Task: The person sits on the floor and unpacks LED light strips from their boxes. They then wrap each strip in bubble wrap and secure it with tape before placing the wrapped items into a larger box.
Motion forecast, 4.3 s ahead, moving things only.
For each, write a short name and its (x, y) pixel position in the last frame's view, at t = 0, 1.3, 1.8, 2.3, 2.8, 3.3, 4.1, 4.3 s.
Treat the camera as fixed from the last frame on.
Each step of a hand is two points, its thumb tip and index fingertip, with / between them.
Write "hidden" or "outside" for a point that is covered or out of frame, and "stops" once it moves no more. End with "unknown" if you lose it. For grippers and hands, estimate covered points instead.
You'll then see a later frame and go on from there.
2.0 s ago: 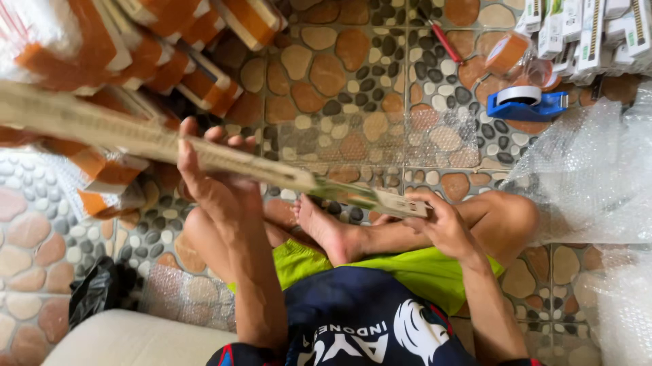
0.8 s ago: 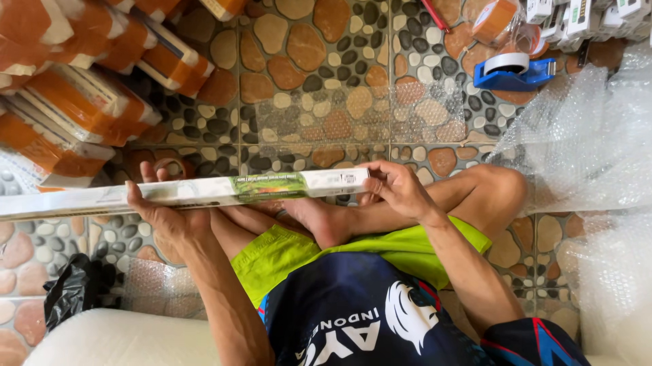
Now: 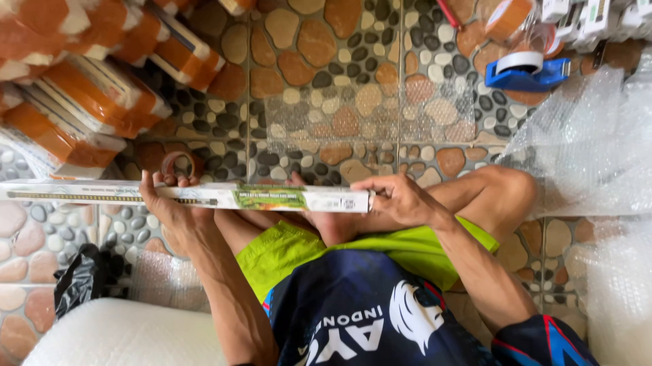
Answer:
long white LED box with green label: (163, 193) (209, 209) (181, 219) (141, 234) (146, 232) (128, 255) (445, 40) (474, 25)
black LED light bar with cord: hidden hidden hidden (349, 197) (382, 199) (475, 138) (454, 34) (479, 21)
left hand: (146, 171)/(160, 178) (166, 186)/(175, 187) (119, 209)/(127, 203) (101, 217)/(117, 221) (99, 215)/(114, 227) (50, 273)/(74, 267) (427, 19)/(407, 31) (358, 135)/(336, 102)
right hand: (373, 200)/(354, 189) (353, 244)/(369, 218) (346, 215)/(360, 221) (379, 195)/(378, 193) (472, 162)/(459, 164) (466, 149)/(481, 154) (430, 78)/(450, 76) (463, 35)/(480, 24)

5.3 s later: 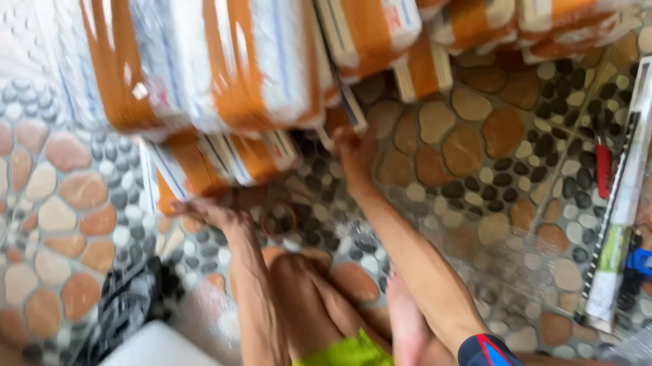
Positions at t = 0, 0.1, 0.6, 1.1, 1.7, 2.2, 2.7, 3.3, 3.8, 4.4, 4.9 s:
dark-striped parcel with orange tape: (341, 114) (345, 101) (302, 25) (290, 19) (290, 19) (290, 19) (290, 19) (290, 19) hidden hidden hidden
cream parcel with orange tape: (421, 69) (421, 69) (421, 69) (387, 26) outside outside stops
white parcel with orange tape: (183, 173) (181, 164) (131, 81) (150, 63) (150, 63) (150, 63) hidden hidden hidden hidden hidden
flat white parcel with orange tape: (174, 202) (174, 202) (174, 202) (174, 202) (244, 43) stops
left hand: (173, 189)/(170, 188) (178, 191)/(176, 185) (156, 100)/(158, 116) (257, 98)/(204, 99) (278, 53)/(229, 27) (404, 121)/(377, 87) (432, 145)/(400, 101) (432, 145)/(403, 99) (412, 223)/(406, 193) (424, 237)/(409, 196) (439, 238)/(412, 207)
right hand: (333, 129)/(366, 115) (324, 106)/(371, 104) (281, 22)/(335, 34) (371, 72)/(403, 73) (361, 3)/outside (574, 25)/(599, 46) outside (512, 31)/(525, 16) (580, 252)/(594, 242) (612, 249)/(613, 238) outside

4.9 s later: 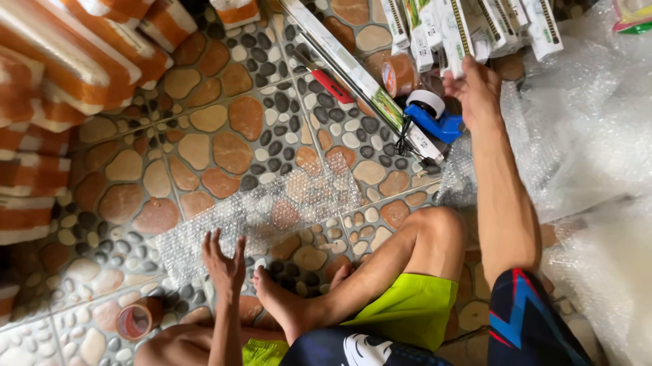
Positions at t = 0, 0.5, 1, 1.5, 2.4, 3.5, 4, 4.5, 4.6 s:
long white LED box with green label: (450, 15) (411, 92) (388, 62) (412, 123) (408, 107) (350, 10) (436, 37) (432, 167) (374, 144)
long white LED box with green label: hidden (419, 52) (419, 52) (419, 52) (419, 52) (370, 56) (400, 25) (378, 147) (341, 180)
orange tape gun: outside outside outside outside (356, 38) (336, 52) (235, 150) outside outside
left hand: (242, 238)/(218, 229) (284, 238)/(269, 223) (252, 274)/(244, 263) (341, 148)/(332, 142) (369, 45)/(366, 34) (341, 52)/(340, 48) (214, 148)/(222, 142) outside outside
right hand: (465, 57)/(461, 67) (443, 166)/(437, 176) (433, 152)/(433, 149) (454, 209)/(451, 207) (427, 168)/(429, 169) (388, 82)/(402, 58) (424, 57)/(446, 33) (407, 195)/(413, 189) (388, 226)/(398, 213)

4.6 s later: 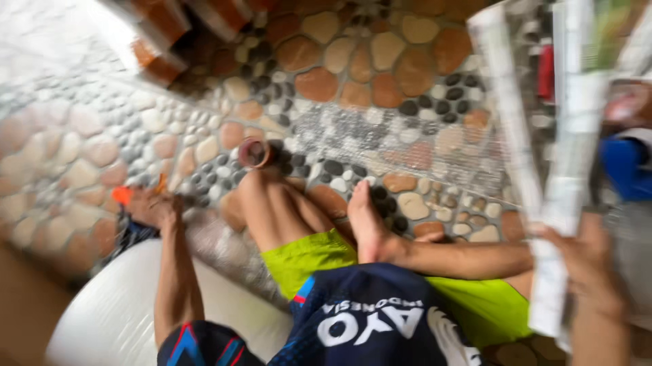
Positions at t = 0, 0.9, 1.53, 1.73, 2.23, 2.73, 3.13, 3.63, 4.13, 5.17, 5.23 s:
long white LED box with green label: (570, 153) (376, 196) (149, 196) (277, 220) (304, 225) (306, 240) (303, 246) (302, 252) (302, 249) (222, 220) (221, 218)
long white LED box with green label: (520, 163) (376, 257) (395, 262) stops
orange tape gun: (138, 198) (148, 213) stops
left hand: (164, 180)/(137, 184) (288, 214)/(246, 215) (151, 201)/(145, 168) (367, 251)/(376, 209) (387, 243)/(389, 214) (364, 262)/(363, 242) (364, 264)/(359, 250) (362, 265)/(359, 256) (359, 259)/(359, 248) (316, 239)/(317, 224) (312, 237)/(315, 222)
right hand: (538, 231)/(554, 227) (425, 303)/(445, 291) (419, 241)/(422, 225) (429, 240)/(416, 218) (410, 251)/(415, 230) (401, 267)/(422, 277) (407, 269)/(411, 257) (413, 256)/(408, 265) (401, 278)/(402, 270) (547, 286)/(545, 278) (614, 295)/(608, 289)

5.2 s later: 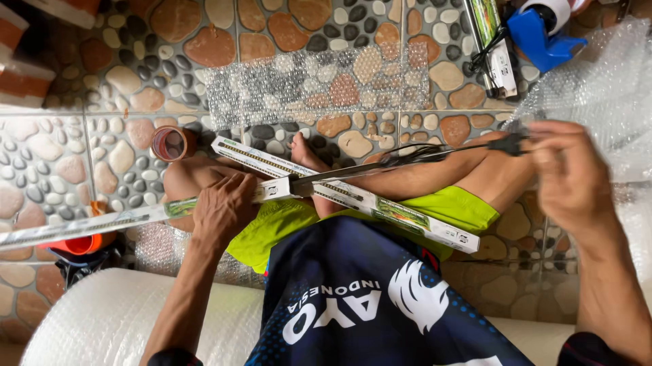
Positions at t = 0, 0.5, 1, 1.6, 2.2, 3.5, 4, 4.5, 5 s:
long white LED box with green label: (143, 216) (143, 175) (75, 153) (272, 85) (216, 121) (240, 136) (274, 75) outside outside
black LED light bar with cord: (331, 175) (384, 183) outside (430, 3) stops
blue tape dispenser: (543, 36) (543, 36) (543, 36) (554, 25) (554, 28) (625, 21) stops
wrapped stack of orange tape rolls: outside outside outside outside outside outside (559, 39) (552, 39) (552, 39)
left hand: (257, 202)/(253, 185) (267, 193)/(260, 161) (192, 160)/(195, 147) (359, 142)/(366, 137) (317, 174)/(313, 146) (314, 162)/(322, 144) (367, 140)/(376, 136) (460, 93)/(509, 64) (268, 187)/(256, 164)
right hand: (542, 150)/(538, 148) (377, 198)/(381, 174) (483, 1)/outside (500, 56)/(520, 40) (522, 41)/(514, 39) outside (531, 48)/(561, 34) (481, 96)/(506, 68) outside

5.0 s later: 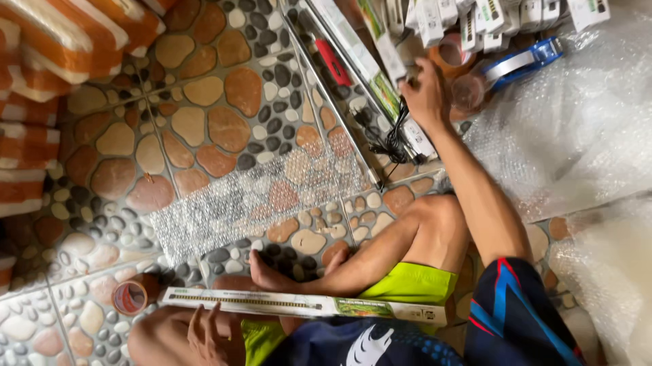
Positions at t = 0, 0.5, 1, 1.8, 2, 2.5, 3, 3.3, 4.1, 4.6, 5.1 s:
black LED light bar with cord: (362, 81) (354, 88) (373, 108) stops
long white LED box with green label: (372, 20) (395, 72) stops
black LED light bar with cord: (334, 104) (334, 104) (328, 96) (370, 103) stops
long white LED box with green label: (304, 306) (303, 303) (307, 303) (303, 302) (290, 293) (213, 332) (224, 354) (223, 361) outside outside outside
left hand: (227, 327)/(211, 306) (233, 302)/(221, 291) (236, 302)/(224, 292) (287, 317)/(285, 287) (269, 302)/(269, 287) (193, 349)/(179, 334) (266, 345)/(256, 325) (267, 337)/(251, 323) (279, 351)/(266, 329) (279, 342)/(266, 315) (291, 334)/(273, 325)
right hand: (401, 81)/(419, 58) (381, 147)/(386, 135) (364, 148)/(367, 138) (396, 201)/(400, 192) (445, 272)/(447, 262) (376, 262)/(374, 234) (350, 319)/(341, 310) (343, 307)/(331, 285) (338, 340)/(319, 311) (334, 334)/(321, 305) (337, 319)/(325, 303)

